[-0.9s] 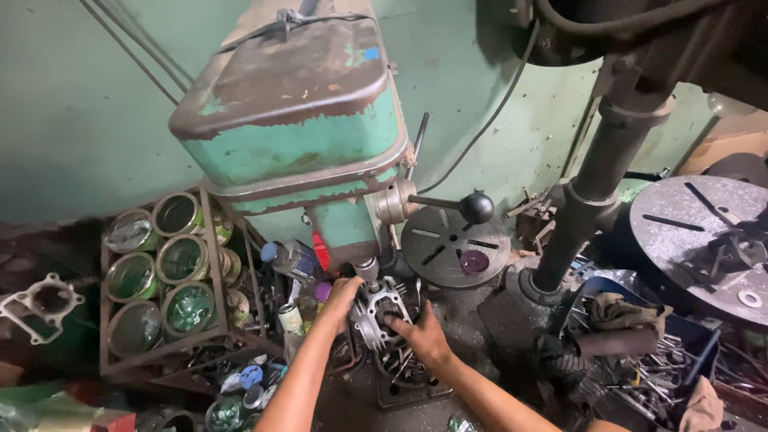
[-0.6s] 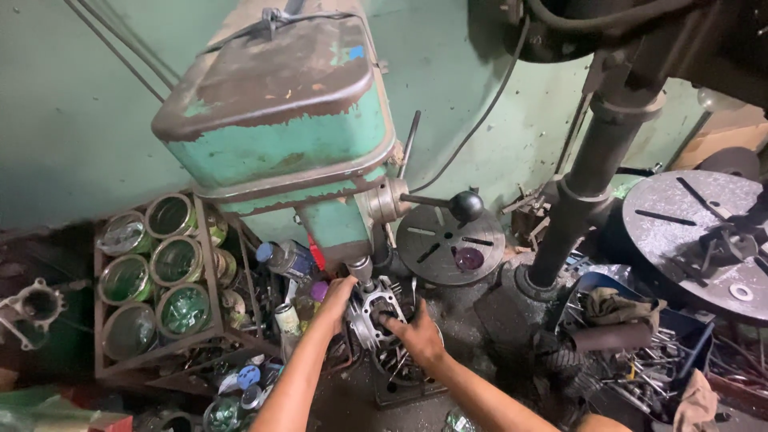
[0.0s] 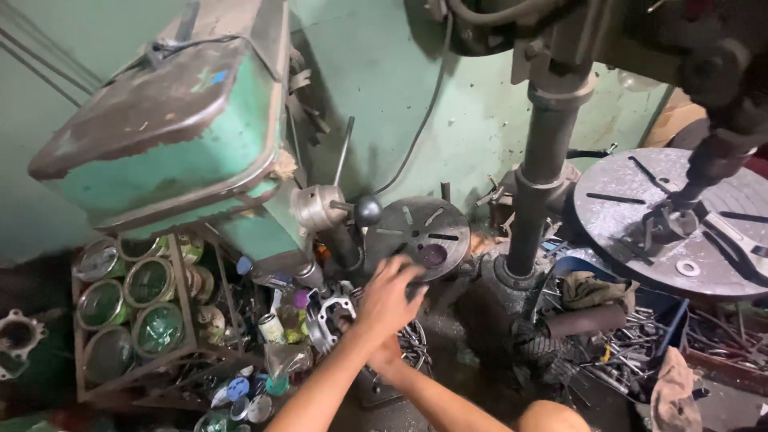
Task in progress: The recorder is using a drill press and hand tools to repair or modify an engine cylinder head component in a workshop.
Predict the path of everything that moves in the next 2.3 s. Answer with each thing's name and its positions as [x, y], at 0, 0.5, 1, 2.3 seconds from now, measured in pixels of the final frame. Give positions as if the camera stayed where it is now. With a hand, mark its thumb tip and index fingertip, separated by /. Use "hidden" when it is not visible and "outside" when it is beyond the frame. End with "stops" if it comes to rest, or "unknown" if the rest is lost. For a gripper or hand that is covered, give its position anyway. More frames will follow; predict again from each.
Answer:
silver engine cylinder head: [332, 322] [333, 310] [331, 312] [345, 312]
left hand: [421, 293]/[416, 274] [447, 261]/[427, 256] [443, 264]/[428, 252] [316, 311]/[338, 301]
right hand: [349, 326]/[358, 320] [338, 333]/[357, 327] [339, 314]/[360, 302] [346, 313]/[371, 295]

